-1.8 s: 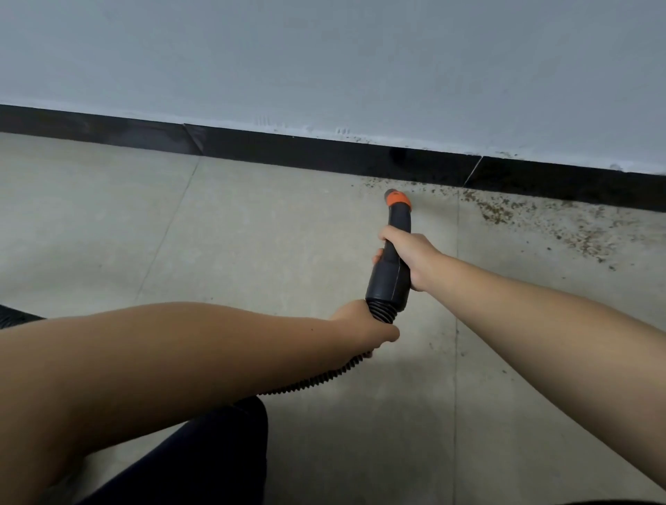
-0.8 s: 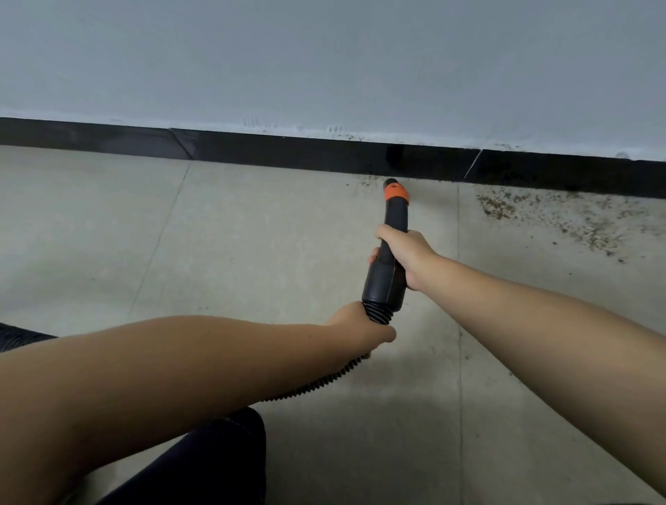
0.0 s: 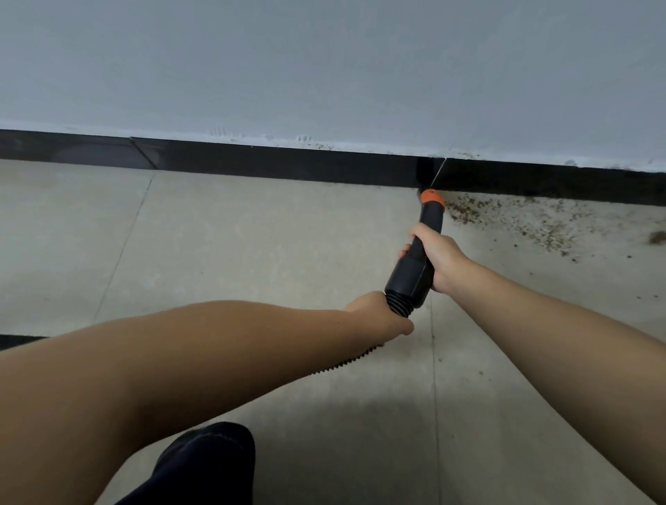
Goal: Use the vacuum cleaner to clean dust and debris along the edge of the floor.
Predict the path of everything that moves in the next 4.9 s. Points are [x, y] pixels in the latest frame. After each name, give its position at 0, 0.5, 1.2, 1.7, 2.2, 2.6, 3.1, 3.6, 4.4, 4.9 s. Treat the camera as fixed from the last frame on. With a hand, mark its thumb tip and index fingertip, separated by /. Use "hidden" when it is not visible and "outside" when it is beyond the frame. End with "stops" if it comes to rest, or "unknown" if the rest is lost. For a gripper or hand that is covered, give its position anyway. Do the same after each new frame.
black vacuum hose with orange-tipped nozzle: [410, 278] [351, 281] [392, 327] [519, 379] [499, 380] [545, 360] [554, 341] [512, 356] [549, 424] [620, 417]
left hand: [407, 327]/[399, 319] [353, 328]/[346, 323] [397, 386]/[388, 378] [512, 439]/[505, 429] [502, 448]/[492, 437] [544, 421]/[536, 410] [561, 400]/[547, 393] [526, 422]/[513, 413] [548, 498]/[541, 494] [612, 481]/[599, 473]
right hand: [403, 237]/[409, 240] [339, 239]/[347, 239] [377, 277]/[382, 279] [510, 322]/[513, 326] [483, 322]/[486, 324] [532, 305]/[537, 311] [537, 290]/[543, 295] [483, 301]/[487, 302] [524, 355]/[529, 359] [597, 356]/[604, 365]

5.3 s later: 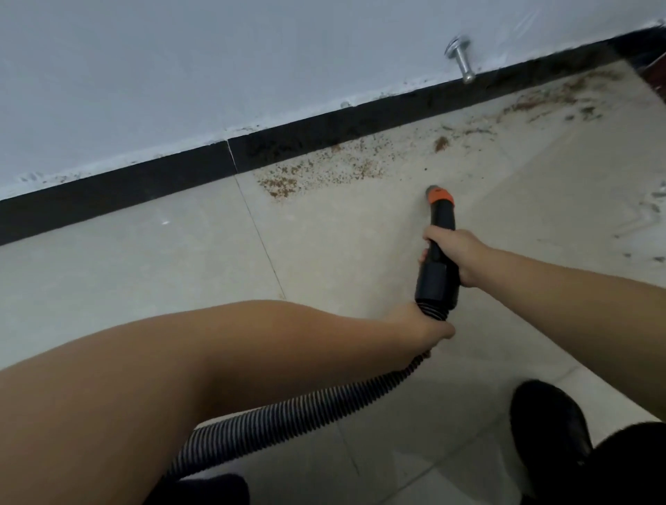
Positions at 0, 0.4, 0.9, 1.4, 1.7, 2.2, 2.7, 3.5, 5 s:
black vacuum hose with orange-tipped nozzle: [437, 284] [447, 284] [412, 282] [442, 262] [444, 249] [367, 285] [418, 261] [369, 253] [404, 230]
left hand: [447, 331]/[436, 323] [467, 336]/[457, 329] [446, 325]/[433, 319] [471, 306]/[459, 305] [473, 288]/[462, 288] [408, 318]/[394, 316] [450, 300]/[440, 298] [409, 286]/[396, 286] [442, 264]/[431, 264]
right hand: [417, 238]/[426, 243] [416, 243]/[424, 248] [376, 246]/[383, 246] [407, 228]/[414, 229] [411, 215]/[414, 215] [324, 256]/[326, 254] [382, 230]/[383, 229] [329, 229]/[333, 225] [364, 205]/[367, 201]

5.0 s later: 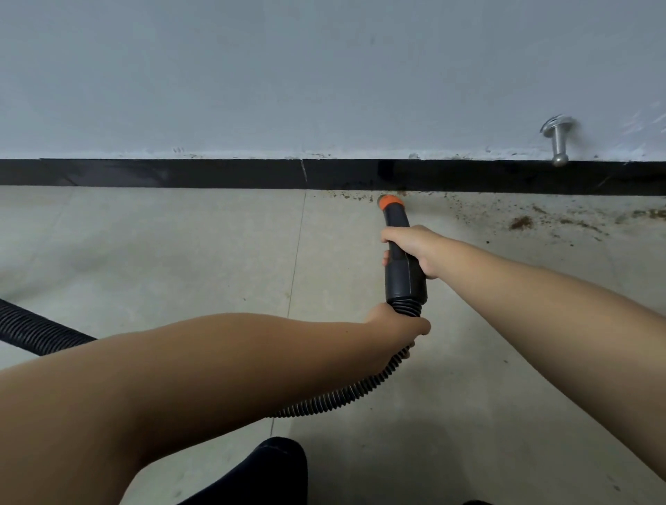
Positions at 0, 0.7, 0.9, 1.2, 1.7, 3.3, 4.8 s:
black vacuum hose with orange-tipped nozzle: [405, 281] [398, 291] [440, 294] [450, 278] [424, 280] [495, 377] outside
left hand: [424, 329]/[413, 324] [413, 342]/[401, 335] [448, 347]/[438, 339] [455, 326]/[445, 320] [435, 324]/[426, 319] [504, 431]/[496, 431] outside
right hand: [379, 244]/[387, 243] [374, 253]/[379, 253] [421, 255]/[426, 257] [431, 241]/[437, 243] [402, 241]/[407, 243] [475, 314]/[485, 317] [634, 316]/[643, 321]

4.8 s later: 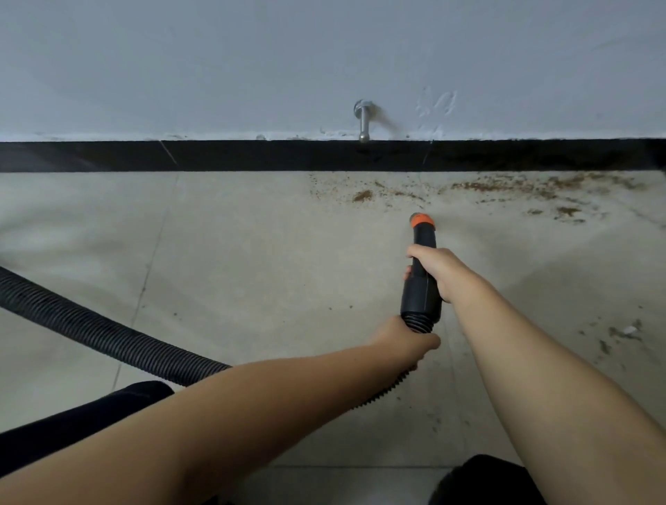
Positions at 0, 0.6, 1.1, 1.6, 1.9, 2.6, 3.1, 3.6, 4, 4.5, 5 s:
black vacuum hose with orange-tipped nozzle: [420, 297] [360, 292] [436, 284] [367, 282] [346, 279] [406, 269] [340, 272] [417, 268] [390, 261] [399, 254] [328, 250]
left hand: [434, 343]/[427, 337] [381, 331]/[373, 326] [446, 326]/[439, 315] [385, 319]/[377, 315] [365, 314]/[358, 312] [416, 312]/[409, 304] [356, 322]/[348, 320] [420, 324]/[412, 319] [403, 313]/[394, 311] [411, 309]/[401, 306] [349, 297]/[340, 297]
right hand: [402, 258]/[408, 261] [335, 255]/[340, 254] [420, 246]/[425, 248] [343, 246]/[348, 245] [322, 243]/[327, 241] [390, 232]/[395, 233] [317, 236]/[322, 237] [400, 232]/[405, 234] [370, 227]/[374, 228] [379, 221]/[383, 223] [303, 218]/[308, 219]

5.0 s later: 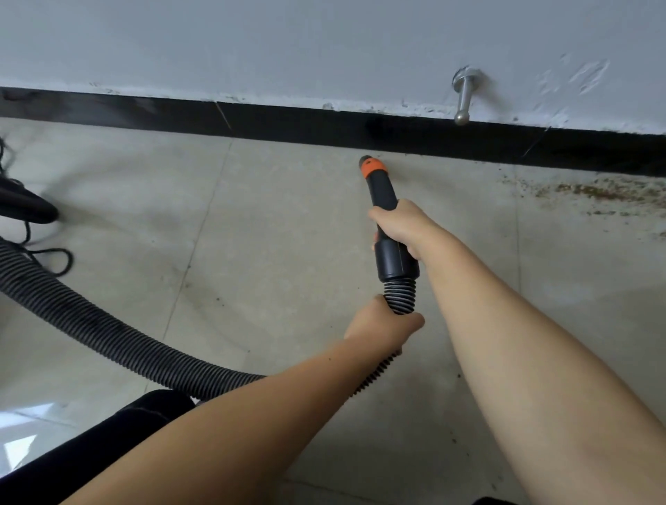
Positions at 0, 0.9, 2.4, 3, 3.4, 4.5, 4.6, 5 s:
black vacuum hose with orange-tipped nozzle: [396, 258] [477, 255] [584, 338] [586, 364] [598, 384] outside outside outside
left hand: [416, 321]/[404, 318] [481, 319]/[469, 316] [580, 412]/[566, 404] unknown
right hand: [370, 215]/[375, 216] [460, 209]/[466, 213] [570, 277]/[576, 285] [554, 291]/[561, 295] [565, 310]/[571, 312] [639, 310]/[641, 312] [649, 316]/[652, 320] outside

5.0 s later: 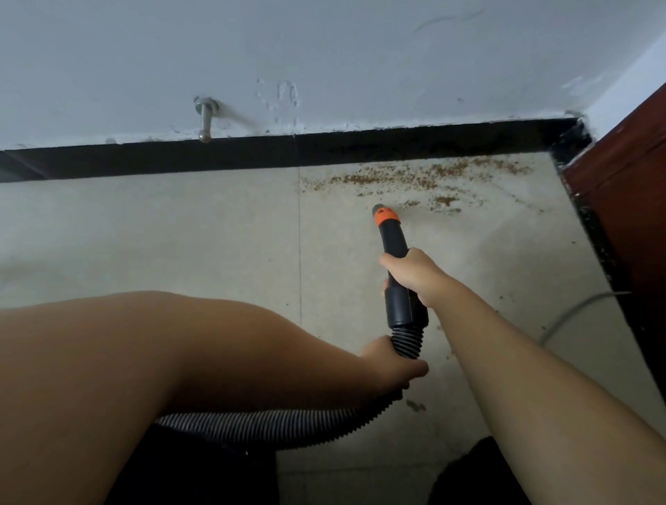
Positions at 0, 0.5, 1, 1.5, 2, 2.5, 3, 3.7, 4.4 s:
black vacuum hose with orange-tipped nozzle: [406, 306] [356, 299] [390, 284] [362, 272] [343, 268] [387, 255] [333, 257] [380, 248] [407, 249]
left hand: [420, 366]/[409, 363] [377, 356]/[367, 354] [401, 340]/[390, 339] [379, 326]/[369, 324] [362, 320]/[352, 318] [401, 307]/[389, 305] [354, 305]/[345, 305] [393, 298]/[382, 296] [419, 300]/[407, 299]
right hand: [382, 261]/[387, 265] [329, 256]/[336, 258] [370, 242]/[376, 247] [338, 234]/[345, 236] [317, 231]/[327, 233] [363, 219]/[372, 222] [306, 223]/[315, 225] [358, 214]/[365, 216] [386, 214]/[392, 217]

